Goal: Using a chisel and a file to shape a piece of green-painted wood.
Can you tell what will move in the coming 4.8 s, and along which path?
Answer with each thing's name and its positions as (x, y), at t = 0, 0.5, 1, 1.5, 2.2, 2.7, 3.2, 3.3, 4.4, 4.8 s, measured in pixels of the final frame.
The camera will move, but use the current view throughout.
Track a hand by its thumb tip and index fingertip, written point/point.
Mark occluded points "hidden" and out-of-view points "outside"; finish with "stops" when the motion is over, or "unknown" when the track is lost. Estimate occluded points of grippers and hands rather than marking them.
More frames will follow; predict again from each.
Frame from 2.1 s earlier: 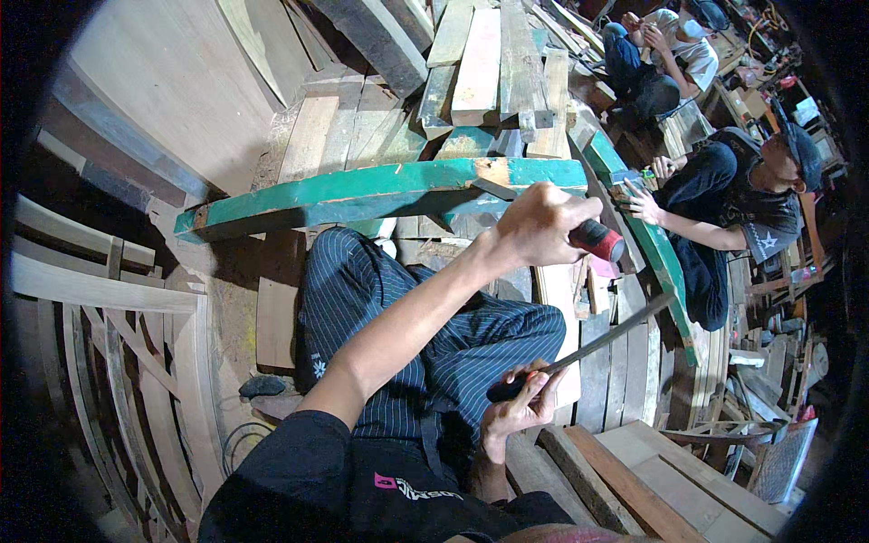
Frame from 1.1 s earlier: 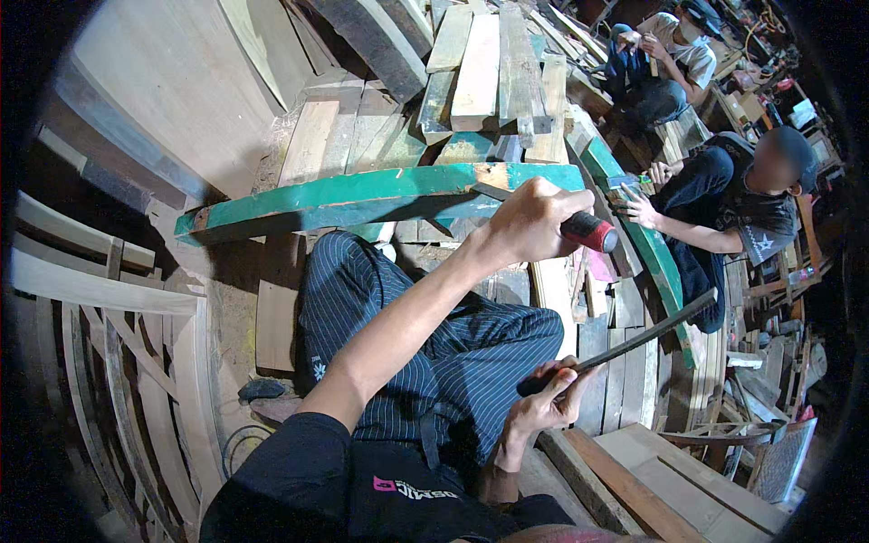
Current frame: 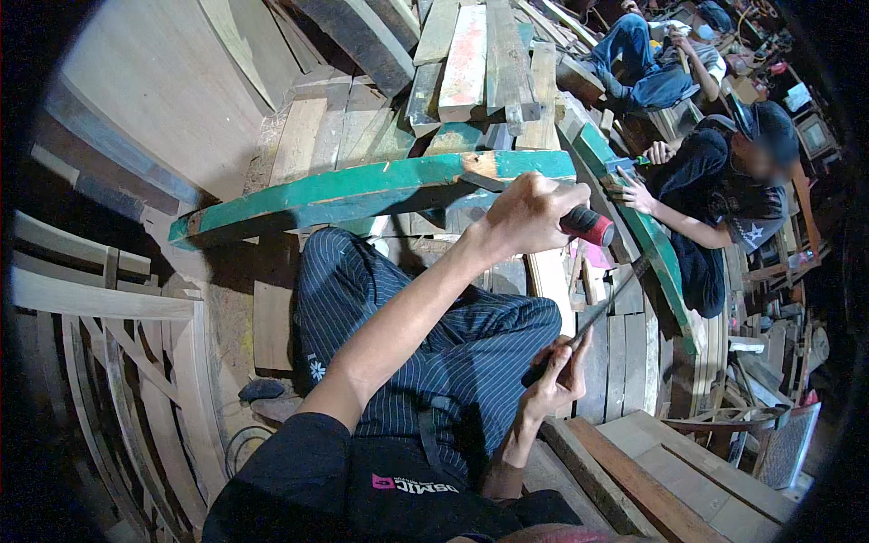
chisel with red and black handle: (543, 206) (540, 206) (541, 208) (544, 210) (543, 212) (541, 216) (526, 237) (527, 237) (539, 205) (539, 206)
long metal file with black and orange handle: (595, 318) (592, 294) (589, 293) (613, 323) (571, 297) (578, 323) (595, 326) (591, 324) (585, 330) (607, 322)
left hand: (569, 224)/(570, 206) (581, 227)/(568, 205) (577, 222)/(571, 207) (577, 229)/(572, 211) (588, 233)/(573, 215) (573, 227)/(572, 215) (559, 267)/(562, 245) (564, 266)/(565, 249) (574, 223)/(566, 206) (575, 223)/(565, 208)
right hand: (563, 344)/(587, 323) (563, 337)/(586, 318) (562, 337)/(581, 316) (567, 340)/(587, 320) (555, 332)/(570, 312) (560, 344)/(579, 325) (561, 348)/(580, 331) (556, 349)/(578, 331) (566, 338)/(590, 321) (558, 337)/(579, 317)

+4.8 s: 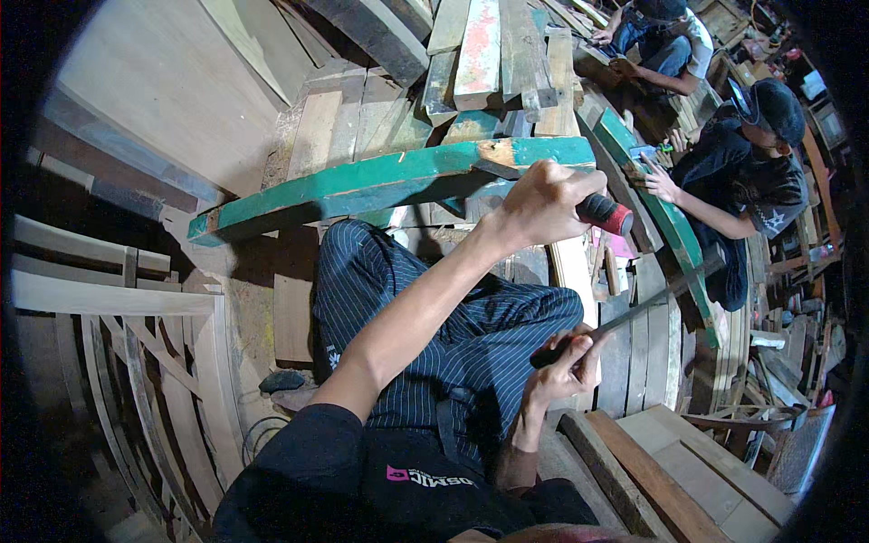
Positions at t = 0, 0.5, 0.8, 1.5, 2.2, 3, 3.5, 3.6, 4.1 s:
chisel with red and black handle: (559, 194) (558, 198) (555, 202) (551, 221) (548, 190) (552, 193) (555, 201) (553, 201) (548, 199)
long metal file with black and orange handle: (629, 315) (612, 309) (604, 304) (629, 313) (626, 305) (594, 314) (604, 281) (603, 310) (626, 323)
left hand: (597, 212)/(586, 196) (587, 211)/(590, 198) (589, 214)/(589, 201) (580, 244)/(587, 230) (587, 224)/(578, 191) (594, 216)/(582, 197) (597, 221)/(590, 203) (594, 219)/(590, 203) (590, 226)/(583, 210)
right hand: (579, 329)/(601, 309) (581, 330)/(602, 309) (576, 327)/(596, 307) (587, 337)/(610, 317) (584, 337)/(608, 312) (573, 326)/(596, 305) (569, 326)/(595, 307) (576, 330)/(602, 311) (585, 341)/(583, 322)

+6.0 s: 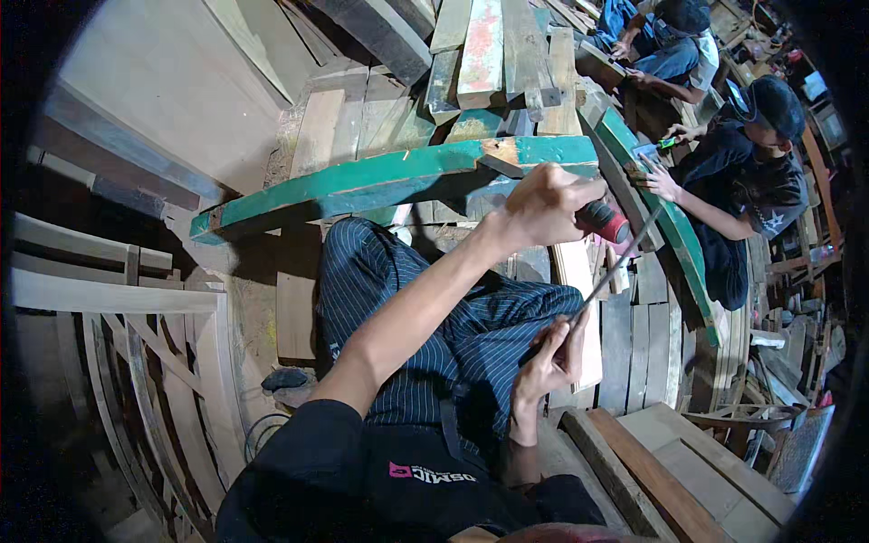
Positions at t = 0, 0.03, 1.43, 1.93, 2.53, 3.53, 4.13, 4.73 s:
chisel with red and black handle: (559, 198) (561, 199) (548, 190) (546, 182) (543, 193) (544, 197) (519, 165) (458, 228)
long metal file with black and orange handle: (604, 281) (593, 309) (577, 264) (559, 258) (558, 268) (552, 269) (510, 299) (502, 297)
left hand: (593, 214)/(591, 203) (593, 213)/(591, 202) (575, 207)/(571, 192) (562, 198)/(562, 186) (563, 198)/(559, 191) (563, 204)/(559, 198) (547, 165)/(527, 168) (488, 242)/(476, 247)
right hand: (571, 333)/(596, 314) (571, 336)/(596, 317) (552, 315)/(574, 295) (534, 307)/(558, 286) (538, 315)/(563, 296) (527, 318)/(549, 298) (493, 306)/(512, 291) (485, 304)/(502, 291)

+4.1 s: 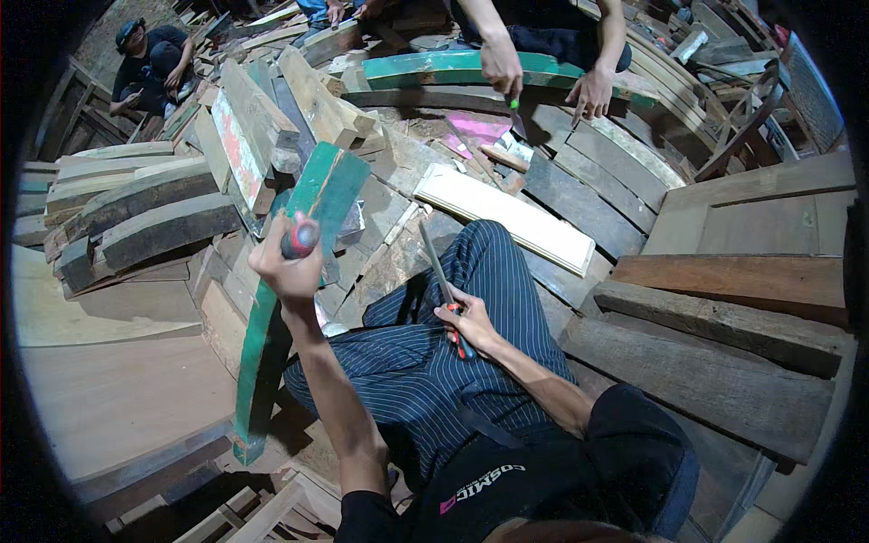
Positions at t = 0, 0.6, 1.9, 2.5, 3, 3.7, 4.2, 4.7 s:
chisel with red and black handle: (292, 246) (334, 308) (396, 336) (407, 320) (404, 316) (391, 319) (407, 315) (404, 317)
left hand: (308, 216)/(299, 239) (365, 288)/(360, 303) (402, 314)/(397, 328) (425, 313)/(415, 311) (420, 312)/(412, 309) (410, 314)/(403, 311) (425, 311)/(414, 306) (425, 311)/(414, 308)

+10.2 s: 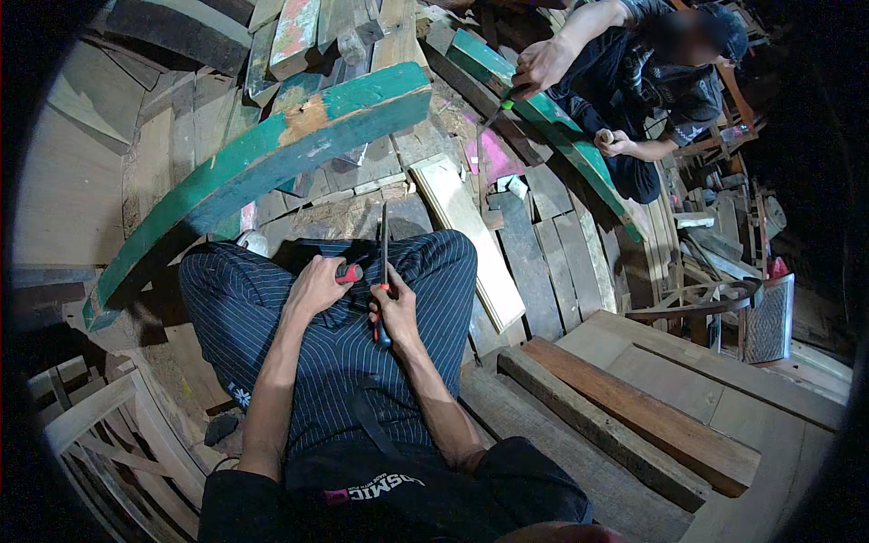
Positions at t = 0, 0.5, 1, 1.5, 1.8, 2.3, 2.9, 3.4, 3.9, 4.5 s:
chisel with red and black handle: (333, 273) (334, 275) (331, 272) (324, 267) (322, 261) (324, 269) (312, 246) (330, 266) stops
left hand: (352, 282)/(342, 268) (352, 282)/(343, 273) (351, 280)/(342, 268) (345, 266)/(339, 265) (349, 273)/(344, 264) (340, 270)/(346, 257) (339, 254)/(345, 243) (355, 279)/(355, 266) (348, 288)/(357, 266) (344, 288)/(352, 270)

